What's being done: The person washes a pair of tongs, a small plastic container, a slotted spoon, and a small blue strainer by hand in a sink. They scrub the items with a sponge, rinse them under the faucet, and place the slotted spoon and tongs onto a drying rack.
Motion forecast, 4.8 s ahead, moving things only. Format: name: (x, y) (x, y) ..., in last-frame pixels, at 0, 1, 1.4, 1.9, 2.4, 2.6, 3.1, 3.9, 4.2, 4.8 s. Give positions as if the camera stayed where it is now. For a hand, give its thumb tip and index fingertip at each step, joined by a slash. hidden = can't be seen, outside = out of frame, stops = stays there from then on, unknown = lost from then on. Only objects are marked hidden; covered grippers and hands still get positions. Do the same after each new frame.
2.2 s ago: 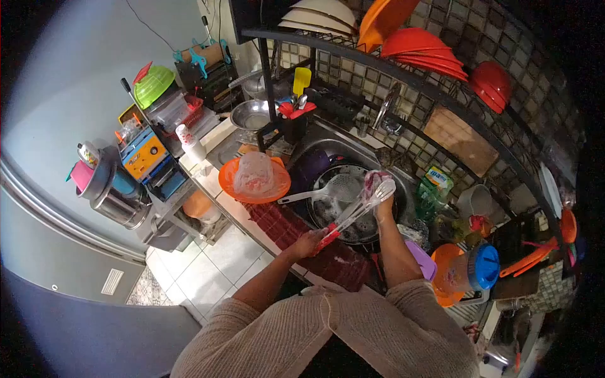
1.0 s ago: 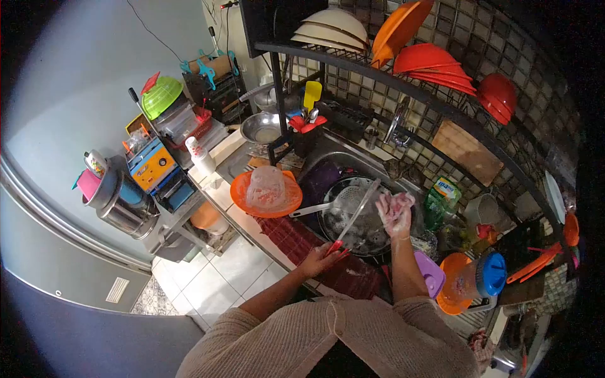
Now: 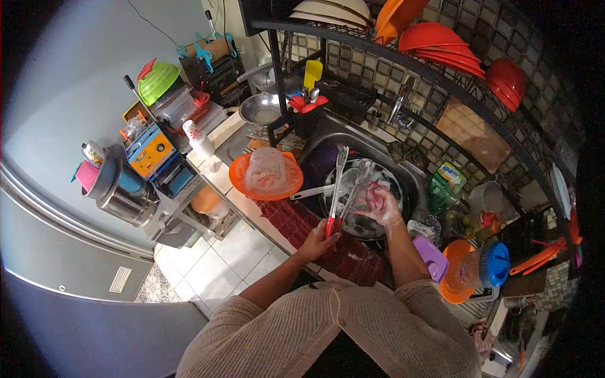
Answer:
metal tongs with red handle: (343, 194) (353, 198) (353, 199) (358, 209) (362, 215) (362, 214) (366, 187) (386, 178) (366, 190) (358, 190)
soapy pink sponge: (376, 197) (403, 187) (393, 174) (366, 171) (366, 196) (363, 205) (397, 192) (378, 200) (363, 209) (372, 212)
left hand: (339, 235)/(337, 226) (341, 240)/(340, 234) (341, 240)/(339, 235) (343, 243)/(340, 237) (345, 247)/(342, 236) (345, 245)/(342, 234) (353, 224)/(352, 221) (361, 198)/(359, 198) (354, 218)/(350, 204) (355, 216)/(356, 212)
right hand: (376, 192)/(372, 187) (403, 175)/(406, 172) (395, 153)/(387, 158) (360, 171)/(369, 172) (367, 205)/(374, 199) (358, 213)/(368, 208) (395, 185)/(393, 184) (376, 189)/(371, 198) (363, 195)/(353, 198) (363, 211)/(363, 208)

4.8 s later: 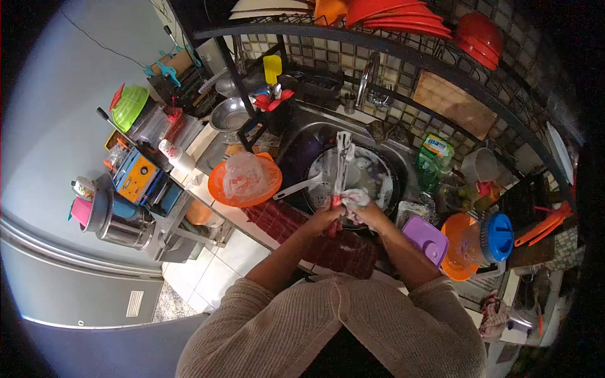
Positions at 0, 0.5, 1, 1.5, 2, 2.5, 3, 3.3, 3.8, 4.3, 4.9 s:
metal tongs with red handle: (340, 180) (324, 170) (316, 170) (307, 170) stops
soapy pink sponge: (354, 201) (411, 180) (398, 194) (405, 189) (405, 183) (457, 203) (467, 191) stops
left hand: (341, 207)/(342, 202) (316, 199)/(315, 196) (316, 207)/(306, 192) (309, 210)/(301, 196) (310, 210)/(303, 197) (311, 211)/(305, 197) (314, 211)/(306, 198) (311, 212)/(303, 197) (312, 213)/(305, 199) (310, 212)/(301, 195) (311, 213)/(300, 195)
right hand: (346, 201)/(346, 198) (422, 165)/(411, 165) (404, 197)/(400, 187) (409, 192)/(404, 181) (405, 185)/(409, 172) (461, 193)/(464, 190) (407, 162)/(413, 148) (386, 104)/(386, 106) (346, 136)/(343, 127) (338, 139)/(338, 138) (331, 122)/(341, 125)

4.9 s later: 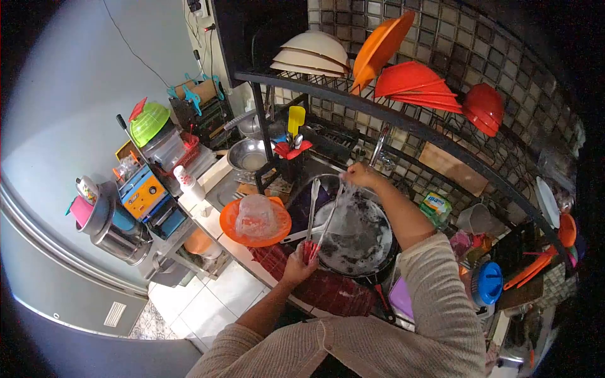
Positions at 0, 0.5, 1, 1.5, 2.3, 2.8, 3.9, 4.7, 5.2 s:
metal tongs with red handle: (320, 218) (329, 213) hidden hidden (350, 194) (344, 201) (366, 216) (366, 220) (368, 224)
left hand: (317, 259)/(308, 242) (326, 244)/(322, 236) (351, 208)/(349, 202) (347, 213)/(343, 205) (342, 221)/(332, 220) (347, 235)/(337, 225) (357, 178)/(362, 179) (355, 171)/(359, 178) (371, 183)/(367, 179)
right hand: (343, 176)/(351, 180) (342, 169)/(338, 171) (340, 183)/(329, 187) (337, 191)/(327, 195) (367, 182)/(384, 176) (349, 177)/(352, 179) (363, 178)/(359, 176) (373, 181)/(362, 179) (375, 182)/(364, 190)

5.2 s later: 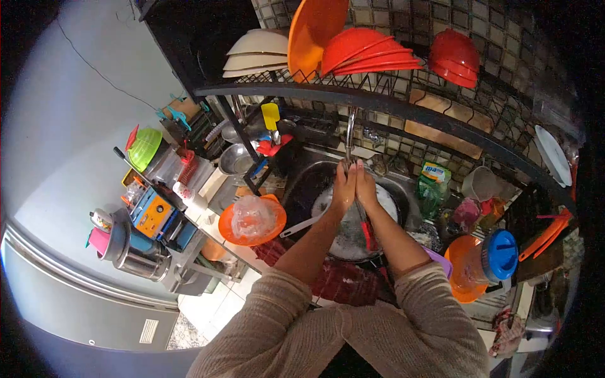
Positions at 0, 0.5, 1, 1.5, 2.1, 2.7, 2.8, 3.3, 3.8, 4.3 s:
metal tongs with red handle: (359, 207) (352, 204) (363, 202) (353, 201) (357, 200) (356, 198) (358, 200) (335, 191) (339, 200) (337, 194)
left hand: (352, 165)/(350, 161) (340, 157)/(351, 160) (345, 165)/(342, 159) (319, 159)/(354, 162) (345, 162)/(348, 161) (340, 158)/(342, 169) (351, 158)/(350, 160) (327, 165)/(326, 162) (331, 165)/(329, 163) (326, 168)/(317, 168)
right hand: (359, 163)/(352, 173) (353, 182)/(349, 184) (360, 180)/(354, 188) (346, 182)/(343, 189) (350, 181)/(352, 188) (354, 178)/(354, 183) (350, 170)/(350, 171) (334, 165)/(331, 164) (335, 165)/(334, 161) (321, 149)/(328, 160)

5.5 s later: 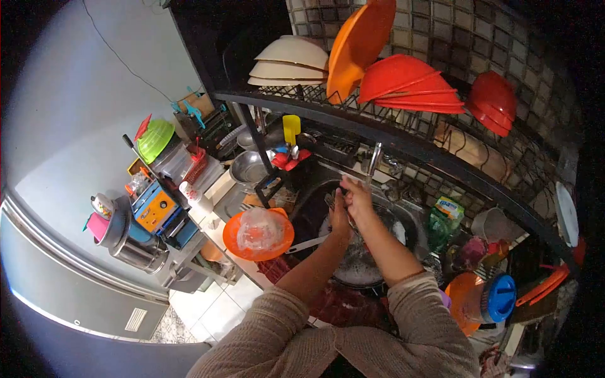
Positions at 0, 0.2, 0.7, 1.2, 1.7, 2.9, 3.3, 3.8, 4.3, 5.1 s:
metal tongs with red handle: (350, 222) (357, 221) (368, 215) (377, 230) (381, 236) (380, 242) (387, 235) (380, 234) (376, 234) (360, 257)
left hand: (339, 193)/(343, 198) (344, 191)/(359, 194) (354, 183)/(358, 184) (343, 188)/(357, 194) (344, 187)/(359, 194) (346, 194)/(361, 195) (374, 193)/(369, 198) (361, 199)/(360, 195) (366, 213)/(352, 197) (354, 202)/(365, 204)
right hand: (349, 176)/(347, 180) (358, 178)/(355, 186) (376, 235)/(385, 223) (396, 261)/(395, 255) (396, 268)/(400, 256) (386, 260)/(379, 263) (396, 267)/(403, 261) (394, 264)/(401, 255) (391, 265)/(398, 251) (372, 272)/(360, 280)

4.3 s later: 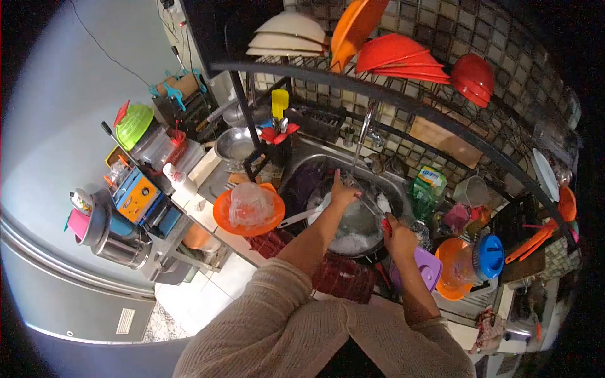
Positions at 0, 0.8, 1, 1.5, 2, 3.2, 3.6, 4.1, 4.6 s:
metal tongs with red handle: (367, 201) (355, 222) (356, 221) (350, 196) (355, 196) (368, 192) (366, 197) (363, 186) (336, 183)
left hand: (355, 183)/(339, 169) (344, 171)/(355, 172) (342, 167)/(352, 172) (326, 158)/(326, 167) (339, 156)/(338, 158) (346, 147)/(349, 150) (356, 158)/(348, 157) (347, 153)/(344, 154) (314, 154)/(308, 157)
right hand: (385, 228)/(391, 215) (368, 236)/(357, 245) (364, 232)/(354, 242) (344, 155)/(344, 151) (347, 153)/(353, 157) (392, 245)/(395, 235) (390, 270)/(400, 253) (371, 205)/(381, 192) (341, 146)/(344, 146)

